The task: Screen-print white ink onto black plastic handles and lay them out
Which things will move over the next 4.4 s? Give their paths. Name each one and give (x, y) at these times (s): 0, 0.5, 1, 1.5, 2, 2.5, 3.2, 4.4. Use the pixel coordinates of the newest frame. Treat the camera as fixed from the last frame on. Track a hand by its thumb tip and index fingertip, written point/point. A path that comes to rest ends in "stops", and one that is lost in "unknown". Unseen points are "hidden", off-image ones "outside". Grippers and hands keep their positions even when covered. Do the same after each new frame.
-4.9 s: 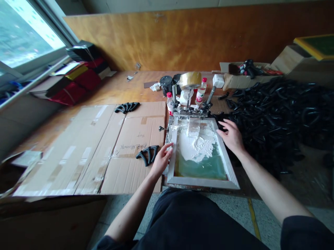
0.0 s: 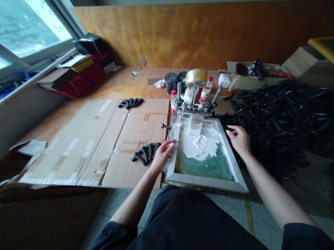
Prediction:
aluminium screen-printing frame: (204, 153) (197, 149) (198, 149) (222, 125) (228, 115) (228, 115) (228, 115) (197, 150)
ink-covered squeegee: (196, 126) (192, 151) (195, 153) (200, 104) (200, 104) (200, 104) hidden (199, 153)
black plastic handle: hidden hidden hidden (196, 148) (180, 155) (132, 166) (134, 162) (134, 162)
left hand: (174, 145)/(176, 141) (176, 150)/(174, 144) (176, 149)/(174, 144) (170, 117)/(177, 117) (186, 156)/(189, 160) (138, 163)/(141, 169) (162, 120)/(167, 119) (176, 153)/(175, 146)
right hand: (226, 130)/(226, 125) (199, 152)/(193, 153) (194, 155)/(189, 154) (230, 122)/(228, 124) (186, 158)/(187, 161) (227, 149)/(224, 146) (192, 149)/(186, 148) (201, 154)/(194, 156)

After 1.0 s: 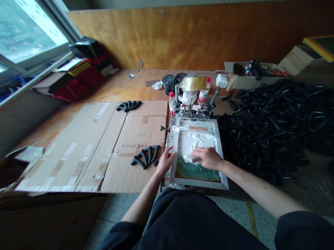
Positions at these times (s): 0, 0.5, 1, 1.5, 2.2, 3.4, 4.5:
aluminium screen-printing frame: (197, 151) (220, 129) (226, 118) (226, 118) (226, 118) (196, 152) (227, 119)
ink-covered squeegee: (194, 157) (198, 108) (198, 108) (198, 108) hidden (198, 155) (198, 107)
black plastic handle: hidden (195, 152) (180, 159) (131, 170) (132, 167) stops
left hand: (176, 152)/(173, 147) (168, 121)/(175, 120) (186, 159)/(189, 163) (138, 167)/(141, 173) (160, 124)/(166, 122) (176, 156)/(174, 149) (164, 118)/(174, 118)
right hand: (194, 157)/(189, 157) (229, 123)/(226, 125) (186, 161)/(187, 164) (227, 150)/(223, 147) (191, 152)/(185, 150) (200, 157)/(194, 159) (199, 150)/(202, 149)

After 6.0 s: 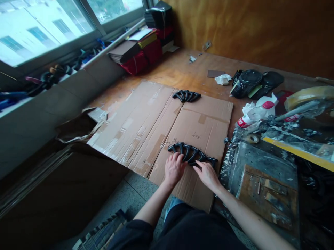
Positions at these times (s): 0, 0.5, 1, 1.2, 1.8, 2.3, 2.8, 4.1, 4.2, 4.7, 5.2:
aluminium screen-printing frame: (303, 141) (303, 141) (303, 141) (303, 141) (303, 141) (303, 141) (303, 141) (282, 199) (280, 198) (283, 201) (305, 215)
ink-covered squeegee: outside outside outside outside outside outside outside (300, 175) (294, 179) (288, 207) (293, 173)
black plastic handle: (181, 148) (177, 131) (178, 104) (176, 107) stops
black plastic handle: (174, 148) (170, 132) (171, 106) stops
black plastic handle: (187, 151) (182, 132) (183, 105) (181, 108) stops
black plastic handle: (194, 153) (188, 135) (187, 108) stops
black plastic handle: (200, 156) (193, 138) (192, 109) stops
left hand: (186, 162)/(183, 156) (186, 146)/(185, 138) (187, 115)/(184, 108) (184, 119)/(180, 111) (186, 143)/(181, 135) (203, 168)/(196, 162) (222, 169)/(217, 162) (258, 190)/(248, 174) (255, 188)/(246, 174) (253, 187)/(244, 174) (268, 194)/(253, 176)
right hand: (195, 166)/(196, 161) (194, 165)/(192, 158) (196, 176)/(193, 170) (193, 179)/(189, 172) (233, 185)/(227, 179) outside/(321, 224) (303, 211)/(288, 199) (316, 189)/(324, 176) (299, 189)/(300, 181) (299, 216)/(290, 212) (306, 187)/(306, 169)

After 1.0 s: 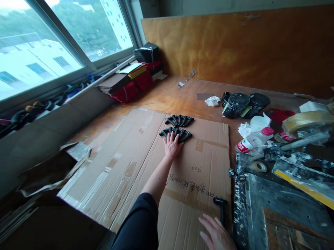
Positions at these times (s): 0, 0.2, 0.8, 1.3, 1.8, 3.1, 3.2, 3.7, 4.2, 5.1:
aluminium screen-printing frame: (308, 177) (308, 177) (308, 177) (308, 177) (308, 177) outside outside outside outside hidden
ink-covered squeegee: outside outside outside outside outside outside outside outside (331, 225) outside
black plastic handle: hidden hidden hidden hidden outside hidden hidden hidden hidden (245, 229)
left hand: (182, 144)/(178, 135) (179, 149)/(174, 140) (185, 181)/(178, 171) (212, 221)/(200, 209) (238, 227)/(228, 212) outside/(272, 228) outside/(268, 226) outside/(266, 225) outside/(280, 232) outside
right hand: (204, 234)/(198, 220) (201, 238)/(194, 225) outside/(248, 243) outside outside outside outside outside outside outside

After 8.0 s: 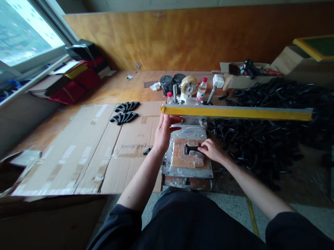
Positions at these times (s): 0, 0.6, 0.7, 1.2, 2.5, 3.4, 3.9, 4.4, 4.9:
aluminium screen-printing frame: (224, 111) (221, 113) (221, 113) (221, 113) (197, 150) (215, 128) (222, 113) (222, 113) (226, 112)
ink-covered squeegee: (190, 119) (190, 103) (190, 103) (190, 103) (195, 152) (193, 103) stops
black plastic handle: (192, 149) (138, 160) (140, 160) (145, 158) stops
black plastic handle: hidden (229, 141) (228, 140) (195, 147) hidden (194, 149) (173, 161) (159, 162) (148, 162)
black plastic handle: hidden hidden hidden hidden hidden hidden hidden (220, 140) (189, 151)
left hand: (165, 115)/(174, 115) (145, 157)/(149, 165) (146, 157)/(149, 165) (158, 133)/(162, 138) (176, 154)/(174, 150) (162, 119)/(173, 120) (180, 158)/(187, 164) unknown
right hand: (203, 144)/(205, 145) (222, 144)/(228, 142) (223, 143)/(229, 141) (207, 150)/(199, 144) (198, 153)/(193, 154) (216, 130)/(216, 132) (189, 155)/(189, 157) (220, 143)/(217, 137) (194, 152)/(187, 150)

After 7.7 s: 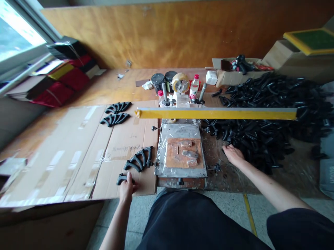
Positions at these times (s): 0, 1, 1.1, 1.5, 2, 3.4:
aluminium screen-printing frame: (209, 112) (198, 143) (194, 150) (189, 149) (189, 150) (190, 104)
ink-covered squeegee: (183, 101) (183, 101) (183, 101) (179, 139) (178, 154) hidden
left hand: (133, 170)/(135, 178) (154, 133)/(164, 134) (161, 146)/(164, 142) (168, 155)/(165, 148) (167, 155)/(166, 150) (148, 165)/(155, 168)
right hand: (229, 151)/(223, 150) (197, 141)/(196, 141) (207, 131)/(205, 130) (184, 141)/(183, 140) (189, 152)/(181, 152) (156, 169)/(158, 169)

